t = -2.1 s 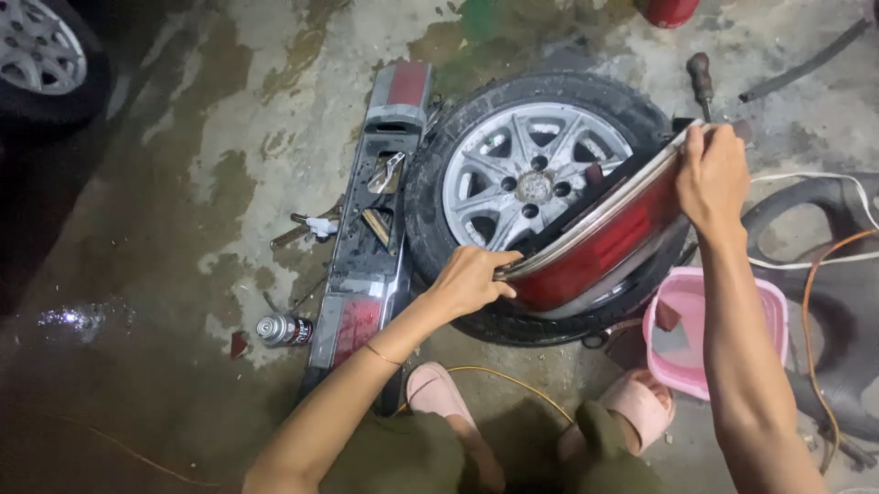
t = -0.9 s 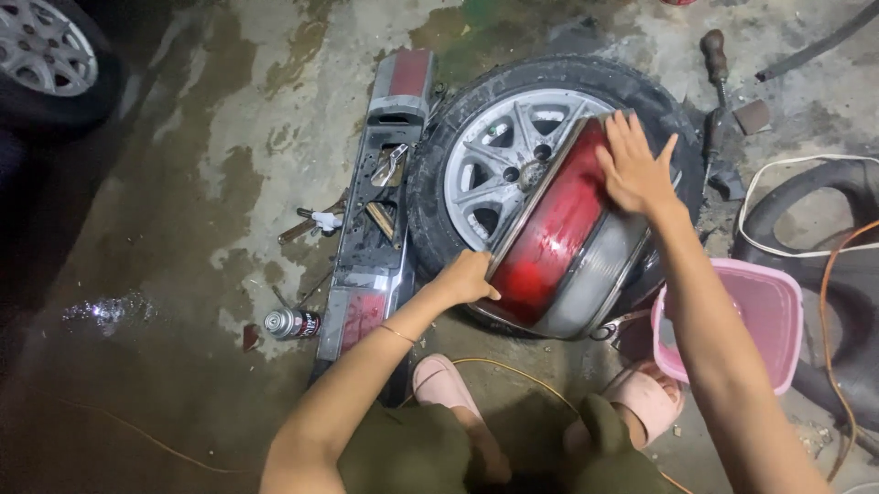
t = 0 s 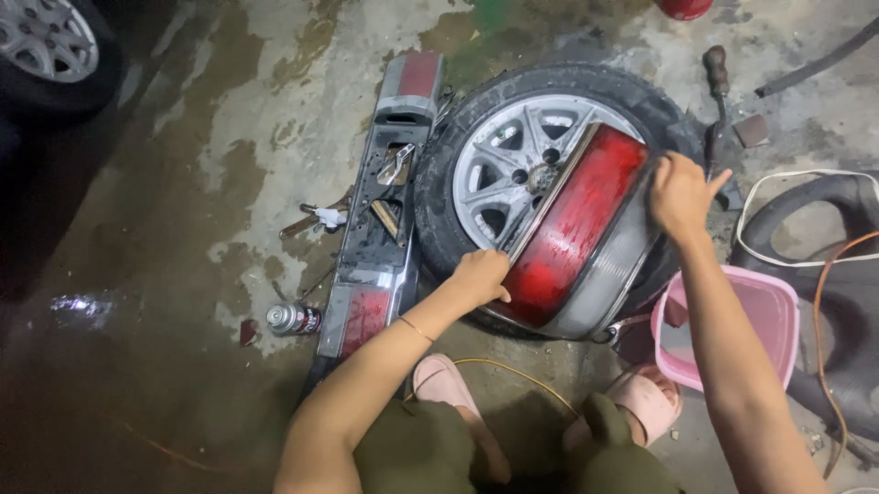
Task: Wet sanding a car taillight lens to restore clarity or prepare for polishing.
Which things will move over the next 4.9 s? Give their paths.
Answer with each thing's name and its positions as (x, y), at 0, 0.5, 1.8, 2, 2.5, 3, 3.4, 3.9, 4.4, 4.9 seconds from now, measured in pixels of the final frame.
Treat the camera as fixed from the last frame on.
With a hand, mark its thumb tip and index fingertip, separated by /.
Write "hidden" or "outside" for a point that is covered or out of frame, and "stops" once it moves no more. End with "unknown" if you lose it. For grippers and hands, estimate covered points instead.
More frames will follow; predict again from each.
red and clear taillight: (584, 233) (599, 227) (587, 224) (583, 223) (584, 224) (587, 224) (589, 224) (597, 224) (603, 225) (592, 230)
gray sandpaper sheet: (641, 254) (714, 312) (713, 288) (690, 229) (651, 164) (619, 134) (593, 143) (634, 164) (580, 170) (604, 128)
left hand: (508, 302)/(497, 271) (549, 260)/(548, 260) (576, 269)/(580, 261) (585, 282)/(584, 284) (583, 298)/(573, 294) (569, 314)/(567, 297) (572, 320)/(569, 303) (558, 289)/(539, 221) (560, 287)/(528, 211) (559, 289)/(525, 214)
right hand: (668, 161)/(655, 169) (735, 312)/(731, 307) (730, 287)/(729, 281) (706, 226)/(711, 215) (642, 165)/(645, 135) (591, 160)/(612, 129) (563, 182)/(585, 142) (593, 197)/(634, 162) (543, 217)/(575, 169) (596, 128)/(605, 113)

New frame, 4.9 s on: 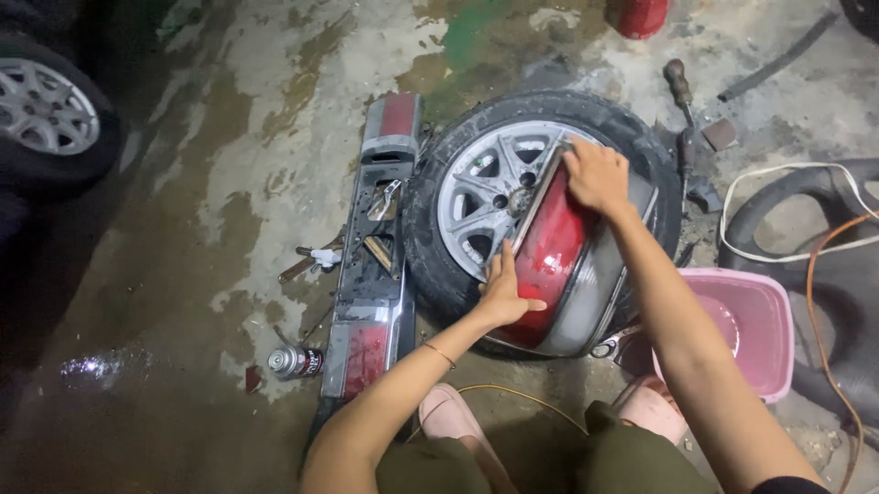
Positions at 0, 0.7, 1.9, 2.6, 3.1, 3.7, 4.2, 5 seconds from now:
gray sandpaper sheet: (571, 151) hidden (591, 144) (531, 247) (587, 147) (741, 284) (689, 327) (553, 245)
left hand: (545, 311)/(504, 241) (544, 314)/(502, 244) (545, 311)/(504, 243) (547, 312)/(501, 279) (545, 313)/(500, 283) (543, 307)/(542, 252) (526, 292)/(539, 265) (506, 280)/(503, 275)
right hand: (563, 153)/(570, 137) (624, 169)/(625, 164) (597, 147)/(595, 148) (551, 269)/(527, 241) (591, 157)/(584, 145) (760, 300)/(764, 301) (695, 319)/(697, 330) (533, 285)/(542, 238)

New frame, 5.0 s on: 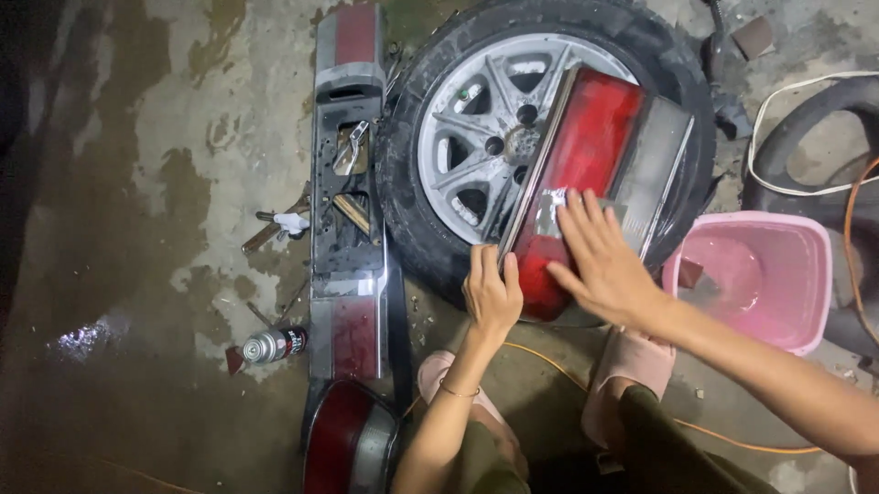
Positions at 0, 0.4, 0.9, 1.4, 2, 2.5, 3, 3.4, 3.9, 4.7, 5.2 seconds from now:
gray sandpaper sheet: (570, 214) (596, 155) (593, 194) (562, 229) (535, 222) (529, 190) (562, 95) (552, 105) (558, 82) (529, 173) (604, 94)
left hand: (511, 254)/(505, 247) (537, 263)/(502, 244) (540, 264)/(503, 245) (537, 262)/(501, 246) (506, 254)/(504, 244) stops
right hand: (546, 264)/(556, 206) (560, 216)/(601, 147) (560, 253)/(600, 186) (533, 299)/(562, 221) (534, 295)/(534, 216) (524, 263)/(523, 185) (523, 161)/(568, 90) (498, 162)/(558, 95) (509, 135)/(566, 67) (500, 248)/(533, 160) (569, 150)/(615, 93)

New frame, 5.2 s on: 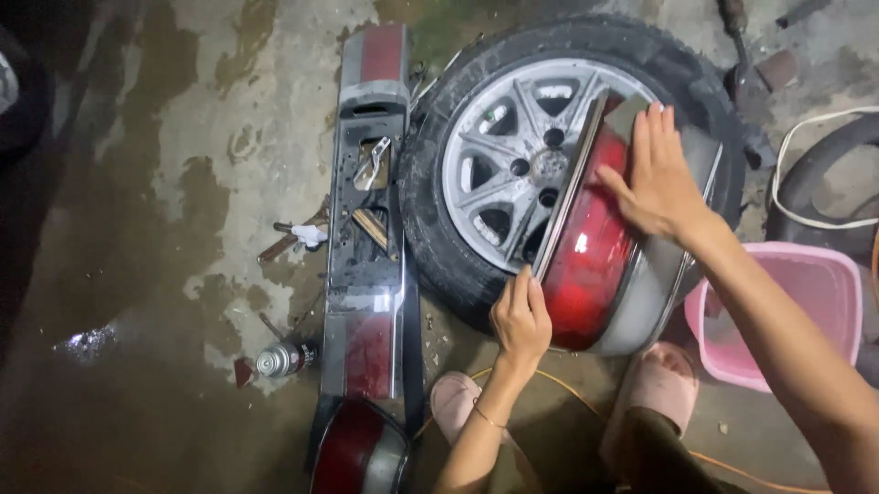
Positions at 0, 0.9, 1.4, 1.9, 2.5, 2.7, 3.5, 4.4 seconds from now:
gray sandpaper sheet: (632, 117) (580, 268) (598, 228) (640, 127) (621, 116) (581, 154) (564, 149) (599, 168)
right hand: (596, 170)/(641, 116) (573, 367)/(584, 267) (597, 306)/(596, 219) (628, 189)/(647, 122) (572, 241)/(591, 148) (564, 245)/(583, 148) (541, 214)/(569, 139) (583, 238)/(604, 158)

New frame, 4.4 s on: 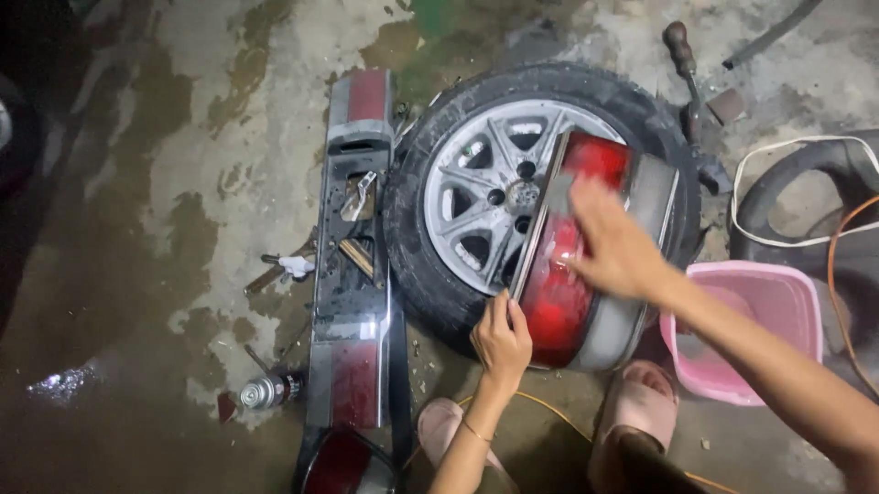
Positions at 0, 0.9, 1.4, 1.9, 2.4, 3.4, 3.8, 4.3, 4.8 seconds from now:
gray sandpaper sheet: (566, 196) (573, 177) (528, 255) (545, 245) (543, 233) (540, 256) (556, 210) (557, 203) (558, 197)
right hand: (555, 260)/(570, 187) (565, 252)/(576, 183) (545, 345)/(515, 255) (556, 324)/(525, 244) (553, 306)/(524, 231) (543, 322)/(525, 249) (541, 276)/(541, 200) (538, 348)/(513, 270) (547, 268)/(539, 195)

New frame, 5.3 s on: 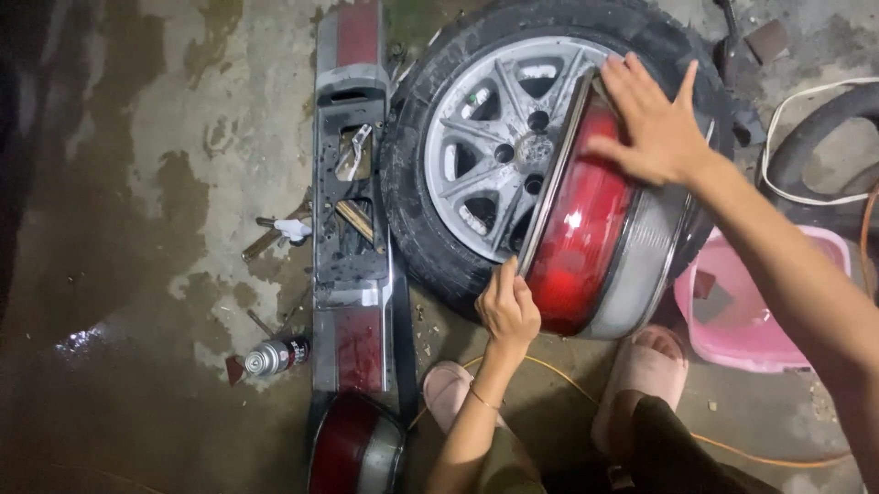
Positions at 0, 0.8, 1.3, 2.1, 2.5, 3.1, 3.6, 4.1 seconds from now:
gray sandpaper sheet: (614, 82) (585, 210) (604, 114) (605, 255) (615, 188) (609, 218) (583, 218) (567, 231)
left hand: (518, 278)/(515, 258) (612, 253)/(579, 205) (671, 197)/(648, 117) (618, 305)/(639, 249) (629, 204)/(646, 151) (619, 249)/(630, 198) (597, 244)/(602, 198) (578, 244)/(588, 194)
right hand: (584, 141)/(601, 63) (662, 113)/(671, 79) (672, 120)/(672, 87) (668, 118)/(674, 84) (668, 122)/(676, 87) stops

